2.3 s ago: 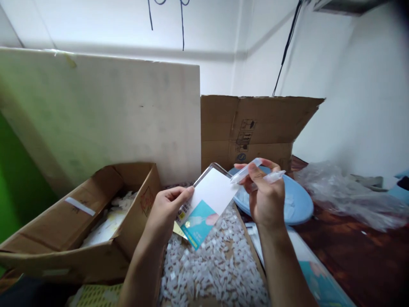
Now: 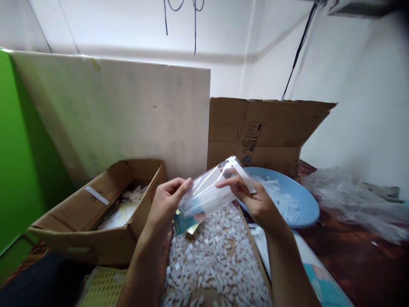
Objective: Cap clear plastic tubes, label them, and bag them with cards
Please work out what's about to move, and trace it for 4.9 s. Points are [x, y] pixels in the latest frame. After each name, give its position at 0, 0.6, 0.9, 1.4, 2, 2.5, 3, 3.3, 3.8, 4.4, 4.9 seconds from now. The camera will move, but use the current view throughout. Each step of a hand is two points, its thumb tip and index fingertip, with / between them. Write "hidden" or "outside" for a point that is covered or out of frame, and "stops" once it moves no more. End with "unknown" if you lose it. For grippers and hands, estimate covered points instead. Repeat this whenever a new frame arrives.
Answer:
clear bag with teal and white card: [208, 196] [225, 173] [225, 218] [218, 225] [232, 210] [229, 211] [208, 177] [206, 197] [204, 172] [207, 160] [215, 162]
white adhesive backing strip: [243, 174] [245, 149] [213, 176] [206, 185] [153, 195] hidden hidden hidden hidden hidden hidden
left hand: [194, 182]/[191, 193] [223, 200]/[228, 193] [216, 190]/[224, 181] [206, 191]/[212, 187] [148, 186]/[145, 186] [104, 203]/[108, 199] [214, 187]/[211, 175] [200, 180]/[201, 177] [192, 180]/[192, 182] [198, 179]/[195, 178] [205, 182]/[201, 187]
right hand: [232, 185]/[219, 187] [243, 167]/[228, 169] [222, 178]/[216, 181] [209, 190]/[202, 197] [231, 177]/[223, 179] [227, 179]/[219, 184] [226, 170]/[213, 172] [218, 176]/[217, 176] [223, 179]/[222, 182] [229, 174]/[230, 181] [233, 172]/[236, 186]

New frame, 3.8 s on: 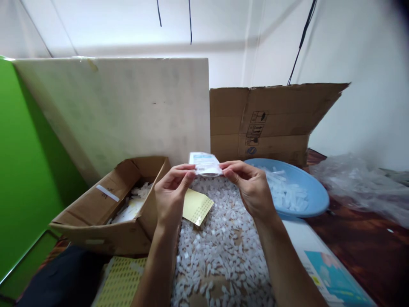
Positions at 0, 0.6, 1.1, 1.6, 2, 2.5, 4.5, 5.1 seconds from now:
clear bag with teal and white card: [205, 165] [208, 153] [216, 154] [224, 158] [213, 167] [215, 176] hidden hidden
left hand: [194, 173]/[194, 175] [200, 171]/[197, 171] [206, 175]/[203, 180] [204, 174]/[200, 170] [211, 181]/[206, 183] [206, 182]/[206, 184] [221, 235]/[215, 250] outside/[212, 271]
right hand: [225, 171]/[225, 173] [231, 165]/[232, 172] [235, 163]/[239, 177] [225, 169]/[227, 158] [216, 181]/[216, 167] [229, 179]/[220, 186] unknown

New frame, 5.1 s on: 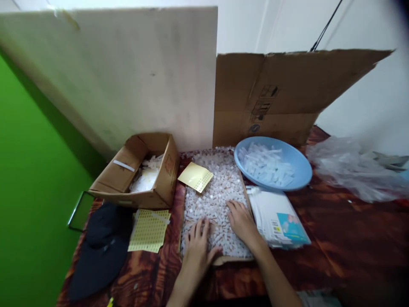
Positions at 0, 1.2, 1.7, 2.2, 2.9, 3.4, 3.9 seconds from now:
handful of small white caps: [214, 235] [222, 237] [223, 234] [220, 231] [235, 233] [230, 226] hidden
left hand: [214, 249]/[208, 223] [242, 247]/[235, 217] [231, 231]/[232, 226] [225, 220]/[226, 223] [240, 225]/[240, 221] [231, 222]/[229, 203] [222, 251]/[213, 224]
right hand: [230, 215]/[225, 206] [257, 235]/[249, 222] [261, 233]/[250, 231] [251, 228]/[246, 222] unknown

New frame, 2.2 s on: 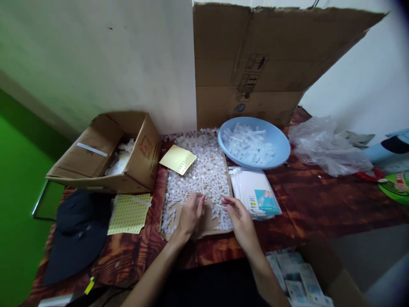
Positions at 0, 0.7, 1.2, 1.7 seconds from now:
handful of small white caps: [199, 209] [212, 209] [206, 204] hidden
left hand: [204, 198]/[205, 201] [217, 202]/[217, 198] [208, 200]/[206, 182] [201, 226]/[192, 203]

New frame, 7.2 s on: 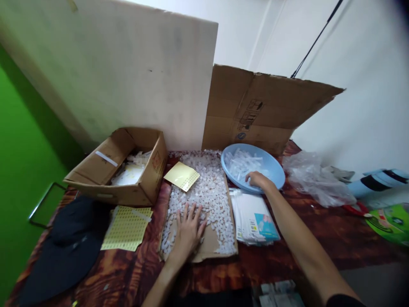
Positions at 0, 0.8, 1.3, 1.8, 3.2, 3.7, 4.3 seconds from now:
clear plastic tube: [251, 178] [229, 209] [214, 214] [211, 211] [209, 202] [231, 208] [209, 210]
left hand: [202, 221]/[203, 206] [198, 218]/[200, 218] [193, 216]/[198, 218] [201, 203]/[204, 201] [203, 193]/[208, 194] [207, 217]/[209, 216] [199, 208]/[201, 207]
right hand: [244, 181]/[247, 180] [221, 205]/[220, 203] [208, 210]/[210, 209] [205, 208]/[205, 208] [205, 195]/[206, 194] [224, 203]/[224, 201] [212, 212]/[211, 210]

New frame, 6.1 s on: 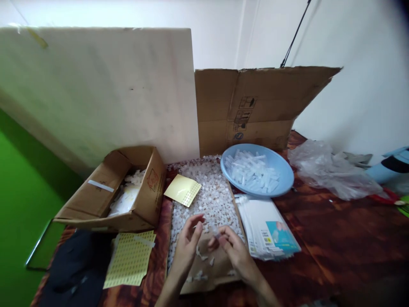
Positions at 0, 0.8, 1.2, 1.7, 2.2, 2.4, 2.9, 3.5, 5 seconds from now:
clear plastic tube: [222, 238] [243, 213] [253, 201] [229, 230] [258, 227] [265, 236] [256, 228] [225, 221] [207, 229]
clear plastic tube: hidden [242, 178] [240, 193] [212, 225] [238, 213] [245, 219] [248, 217] [209, 215] [193, 242]
left hand: [202, 225]/[203, 218] [207, 231]/[213, 226] [203, 225]/[203, 224] [199, 226]/[196, 221] [224, 210]/[221, 207] [230, 210]/[226, 207] [213, 215]/[217, 213] [197, 214]/[196, 211] [175, 218]/[185, 230]
right hand: [218, 236]/[214, 242] [237, 180]/[240, 180] [235, 194]/[244, 191] [211, 223]/[216, 222] [237, 215]/[242, 217] [244, 216]/[250, 219] [243, 217]/[243, 217] [209, 213]/[208, 215] [193, 235]/[195, 247]

